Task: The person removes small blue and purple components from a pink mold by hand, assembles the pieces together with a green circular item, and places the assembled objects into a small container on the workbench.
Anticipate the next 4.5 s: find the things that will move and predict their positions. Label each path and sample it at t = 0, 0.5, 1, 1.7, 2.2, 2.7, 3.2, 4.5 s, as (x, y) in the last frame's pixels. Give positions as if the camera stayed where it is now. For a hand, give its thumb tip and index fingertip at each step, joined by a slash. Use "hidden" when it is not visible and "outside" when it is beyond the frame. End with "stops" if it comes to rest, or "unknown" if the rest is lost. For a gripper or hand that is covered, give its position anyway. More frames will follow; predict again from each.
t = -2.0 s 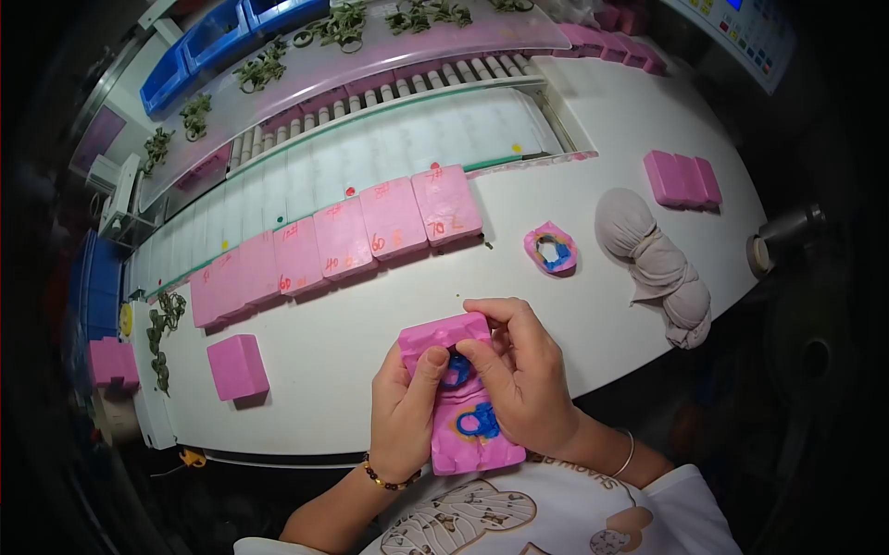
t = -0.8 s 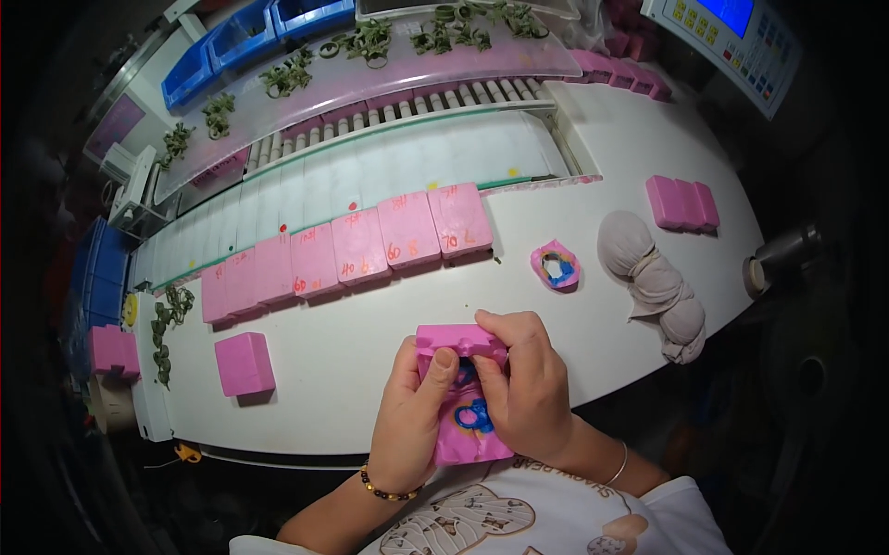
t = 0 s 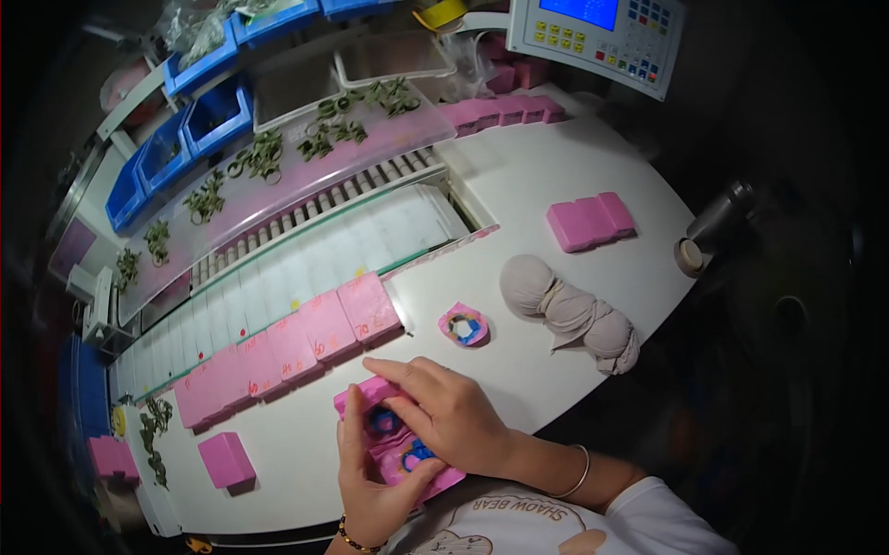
pink rubber mold block: (394, 438) (385, 429) (411, 427) (424, 434) (433, 439) (427, 450) (436, 442) (436, 443)
pink and blue ring-shaped mold insert: (464, 326) (460, 327) (464, 363) (423, 414) (425, 422) (428, 430) (433, 421) (441, 430)
left hand: (444, 463)/(348, 390) (411, 455)/(325, 373) (443, 450)/(359, 367) (469, 453)/(389, 367) (429, 427)/(381, 369) (396, 420)/(399, 409) (422, 439)/(390, 391) (418, 445)/(394, 401)
right hand: (390, 405)/(373, 361) (463, 337)/(469, 304) (466, 373)/(464, 335) (435, 416)/(425, 376) (429, 424)/(431, 398) (427, 445)/(427, 412) (435, 420)/(432, 397) (415, 433)/(433, 410)

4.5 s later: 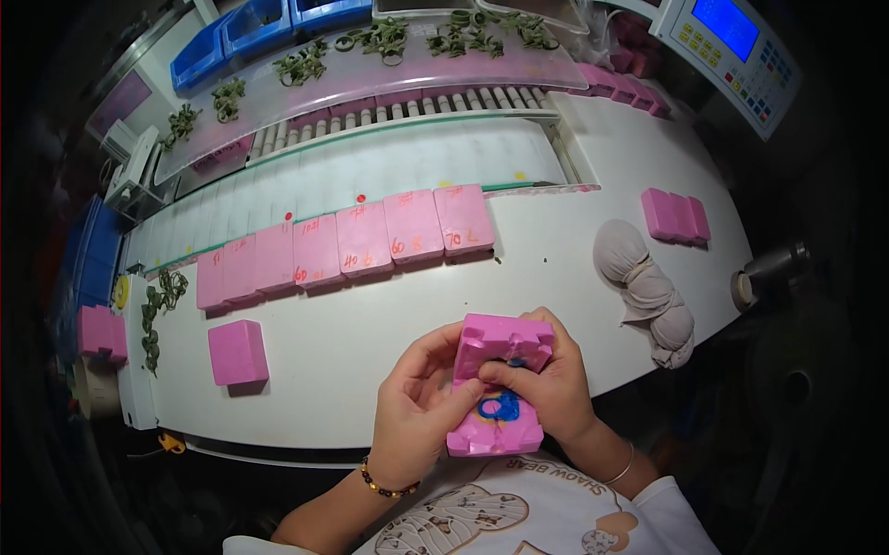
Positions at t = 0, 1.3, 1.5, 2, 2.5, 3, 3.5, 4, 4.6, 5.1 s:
pink rubber mold block: (500, 384) (475, 394) (485, 404) (483, 408) (484, 417) (467, 402) (466, 401) (466, 394) (486, 395) (477, 389)
pink and blue ring-shaped mold insert: (506, 372) (468, 390) (481, 395) (478, 397) (481, 414) (468, 394) (468, 397) (468, 394) hidden hidden
left hand: (482, 382)/(465, 326) (443, 358)/(457, 359) (469, 390)/(465, 359) (479, 416)/(474, 366) (463, 410)/(468, 374) (444, 384)/(441, 356) (441, 388)/(436, 357) (439, 391)/(439, 357) (449, 406)/(470, 361) (479, 437)/(463, 359)
right hand: (481, 367)/(506, 347) (485, 396)/(482, 372) (485, 396)/(487, 373) (490, 381)/(484, 370) (493, 411)/(490, 380) (490, 399)/(483, 365) (489, 397)/(482, 360) (495, 395)/(490, 354) (516, 419)/(508, 417) (503, 404)/(512, 384)

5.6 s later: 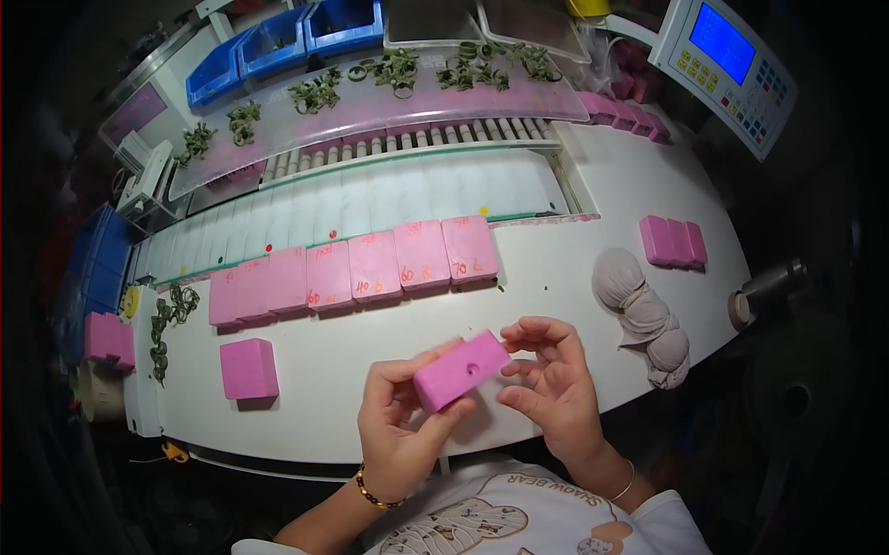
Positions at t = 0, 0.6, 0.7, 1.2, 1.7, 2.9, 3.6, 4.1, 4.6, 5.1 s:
pink rubber mold block: (461, 372) (505, 363) (488, 364) (483, 387) (253, 218) (151, 237) stops
pink rubber mold block: (249, 369) (249, 369) (249, 369) (249, 369) (249, 369) (338, 376) (465, 380) (521, 366) (556, 335) (515, 342)
pink mold plug with blue knob: hidden hidden hidden hidden hidden hidden (441, 385) (502, 387) (465, 353) (326, 279)
left hand: (470, 408)/(446, 363) (486, 406)/(449, 362) (504, 415)/(470, 377) (499, 409)/(468, 393) (295, 243)/(262, 233) (387, 388)/(333, 359) (458, 390)/(457, 398) (517, 400)/(517, 390) (456, 368)/(474, 365) (366, 343)/(353, 347)
right hand: (493, 402)/(523, 325) (530, 362)/(499, 344) (508, 383)/(490, 352) (462, 413)/(468, 347) (497, 398)/(494, 358) (452, 443)/(474, 351) (473, 424)/(485, 345) (514, 391)/(508, 335) (608, 302)/(558, 298) (553, 322)/(509, 335)

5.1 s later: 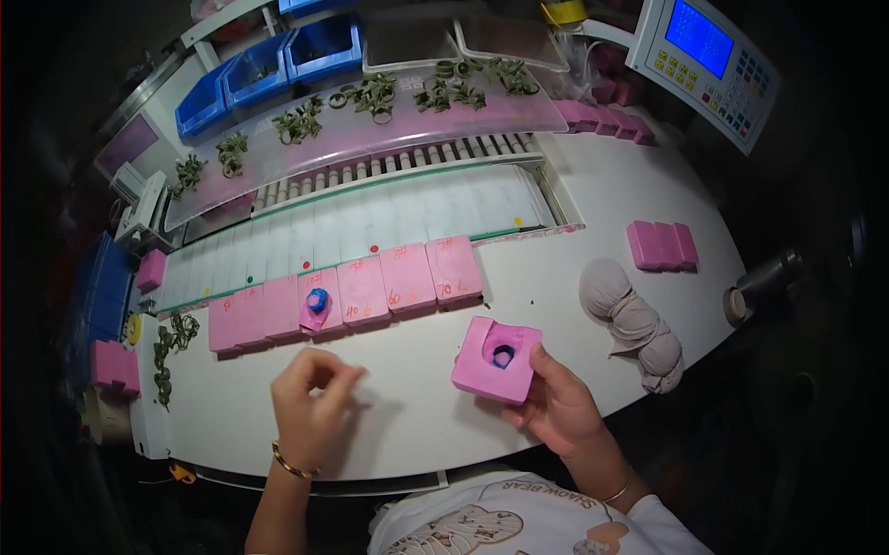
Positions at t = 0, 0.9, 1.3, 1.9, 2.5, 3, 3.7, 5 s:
pink rubber mold block: (497, 361) (457, 402) (474, 406) (476, 399) (473, 398) (480, 400) (475, 387) (482, 381)
left hand: (358, 366)/(346, 370) (480, 439)/(433, 353) (468, 427)/(471, 419) (471, 444)/(451, 396) (449, 429)/(447, 405) (450, 430)/(444, 395) (426, 409)/(453, 367) (495, 452)/(445, 340)
right hand: (538, 337)/(497, 351) (492, 428)/(501, 348) (517, 415)/(475, 363) (481, 393)/(487, 361) (482, 401)/(486, 365) (490, 400)/(491, 366) (507, 413)/(497, 360) (504, 436)/(519, 383)

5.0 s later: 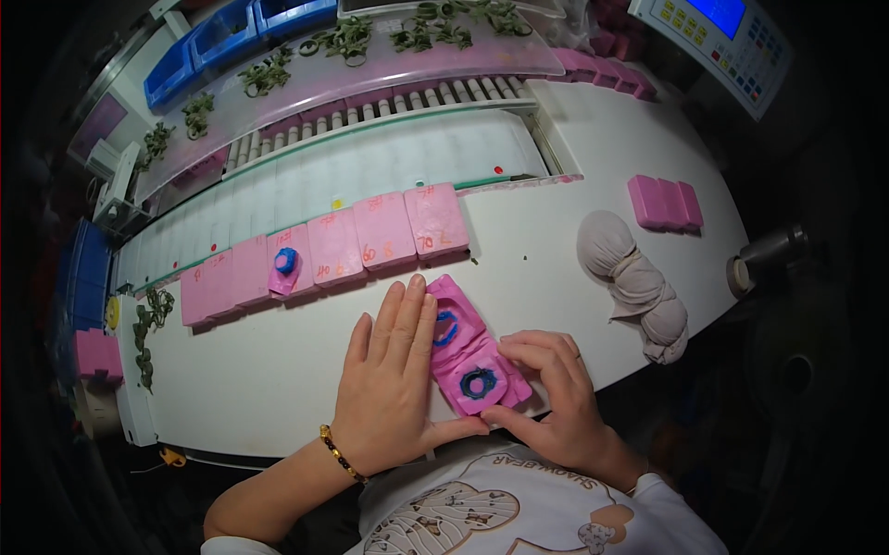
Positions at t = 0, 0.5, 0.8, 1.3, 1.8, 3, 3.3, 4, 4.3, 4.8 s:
pink rubber mold block: (465, 350) (459, 349) (467, 347) (470, 348) (474, 343) (450, 344) (456, 342) (465, 347) (446, 339) (448, 332)
pink and blue ring-shaped mold insert: (478, 383) (478, 384) (479, 374) (471, 351) (476, 352) (462, 345) (472, 356) (485, 368) (489, 363) (487, 370)
left hand: (484, 425)/(426, 300) (483, 426)/(429, 299) (488, 423)/(426, 299) (465, 384)/(439, 301) (454, 407)/(453, 368) (420, 335)/(429, 317) (420, 331)/(438, 320) (428, 329)/(452, 323) (416, 318)/(435, 316) (412, 311)/(414, 294)
right hand: (494, 408)/(509, 350) (489, 414)/(479, 359) (492, 415)/(524, 340) (446, 402)/(497, 321) (487, 328)/(486, 300) (436, 369)/(481, 284) (437, 383)/(477, 290) (443, 389)/(466, 353) (452, 381)/(487, 357) (455, 376)/(481, 350)

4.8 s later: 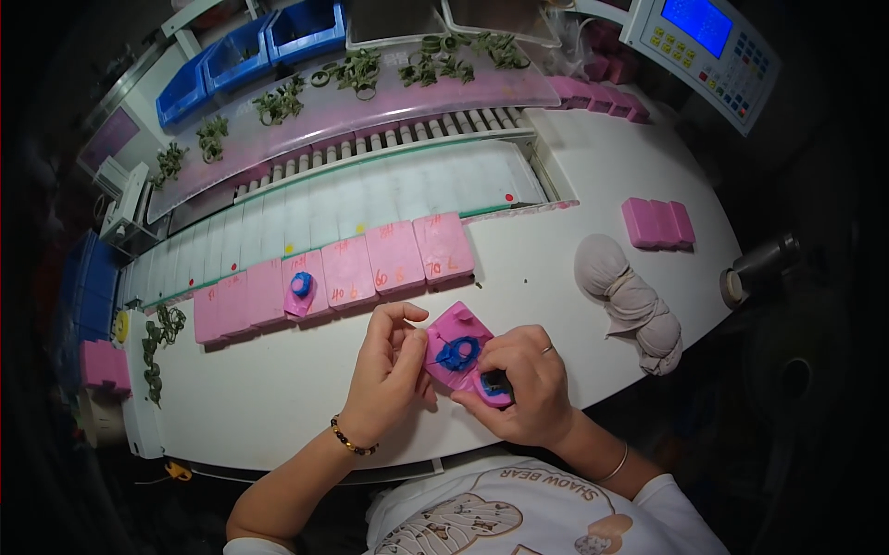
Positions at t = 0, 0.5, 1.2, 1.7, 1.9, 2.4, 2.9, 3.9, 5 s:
pink rubber mold block: (458, 350) (477, 350) (507, 383) (479, 392) stops
pink and blue ring-shaped mold insert: (493, 386) (493, 392) (550, 281) (480, 331) (461, 340) (454, 375) (461, 362) (429, 352) (431, 360)
green wax ring: hidden hidden (541, 280) (488, 336) (466, 348) (453, 385) (462, 371) (446, 359) (477, 338)
left hand: (422, 332)/(424, 316) (429, 353)/(439, 340) (499, 434)/(517, 416) (469, 371)/(450, 345) (438, 360)/(430, 342) (439, 359)/(439, 332) (438, 353)/(442, 343) (407, 326)/(424, 314) (384, 325)/(419, 328)
right hand: (462, 392)/(487, 367) (450, 395)/(483, 363) (588, 250)/(551, 228) (499, 322)/(492, 298) (490, 338)/(487, 318) (475, 353)/(464, 332) (476, 335)/(468, 328) (472, 357)/(468, 334) (485, 327)/(477, 327)

